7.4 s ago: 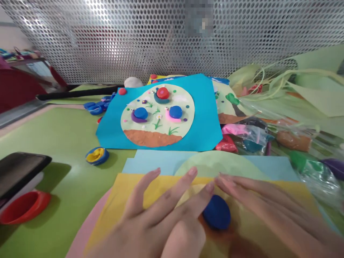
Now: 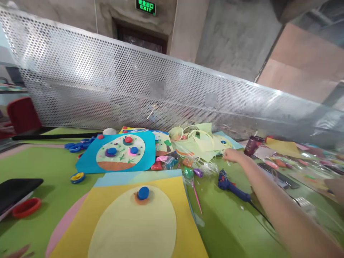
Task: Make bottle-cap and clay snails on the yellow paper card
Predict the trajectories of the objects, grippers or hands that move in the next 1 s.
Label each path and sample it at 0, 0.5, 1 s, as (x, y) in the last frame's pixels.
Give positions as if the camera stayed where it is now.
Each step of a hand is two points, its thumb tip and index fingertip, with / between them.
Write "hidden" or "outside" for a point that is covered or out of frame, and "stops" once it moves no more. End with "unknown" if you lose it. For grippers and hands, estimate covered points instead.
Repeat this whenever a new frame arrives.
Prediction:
dark blue hot glue gun: (230, 186) (228, 183) (236, 168)
right hand: (217, 152)/(218, 151) (228, 187)/(230, 182) (236, 180)/(238, 188)

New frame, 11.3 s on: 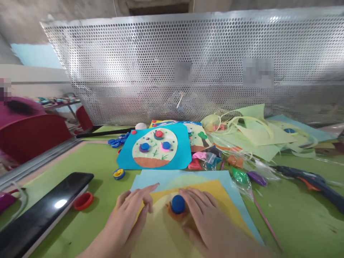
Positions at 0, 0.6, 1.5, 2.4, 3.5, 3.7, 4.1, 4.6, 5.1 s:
yellow paper card with pale circle: (169, 235) (169, 237) (170, 241) (170, 241) (170, 241) (170, 241) (170, 241) (169, 242) (171, 237)
left hand: (144, 204)/(156, 189) (145, 202)/(148, 199) (142, 195)/(144, 192) (147, 198)/(152, 189) (127, 189)/(140, 184) unknown
right hand: (189, 223)/(178, 195) (188, 222)/(179, 196) (186, 222)/(178, 196) (172, 223)/(160, 195) (180, 220)/(165, 196) (180, 222)/(165, 198) (182, 215)/(170, 192) (184, 217)/(173, 188) (182, 217)/(172, 189)

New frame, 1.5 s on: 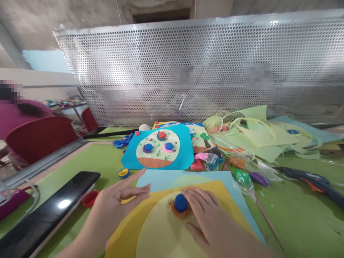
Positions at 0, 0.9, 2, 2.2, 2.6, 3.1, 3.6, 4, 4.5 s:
left hand: (146, 193)/(148, 190) (151, 196)/(156, 187) (133, 187)/(144, 182) unknown
right hand: (189, 220)/(181, 195) (175, 220)/(163, 194) (183, 218)/(168, 194) (183, 219)/(168, 197) (185, 213)/(173, 190) (186, 215)/(176, 187) stops

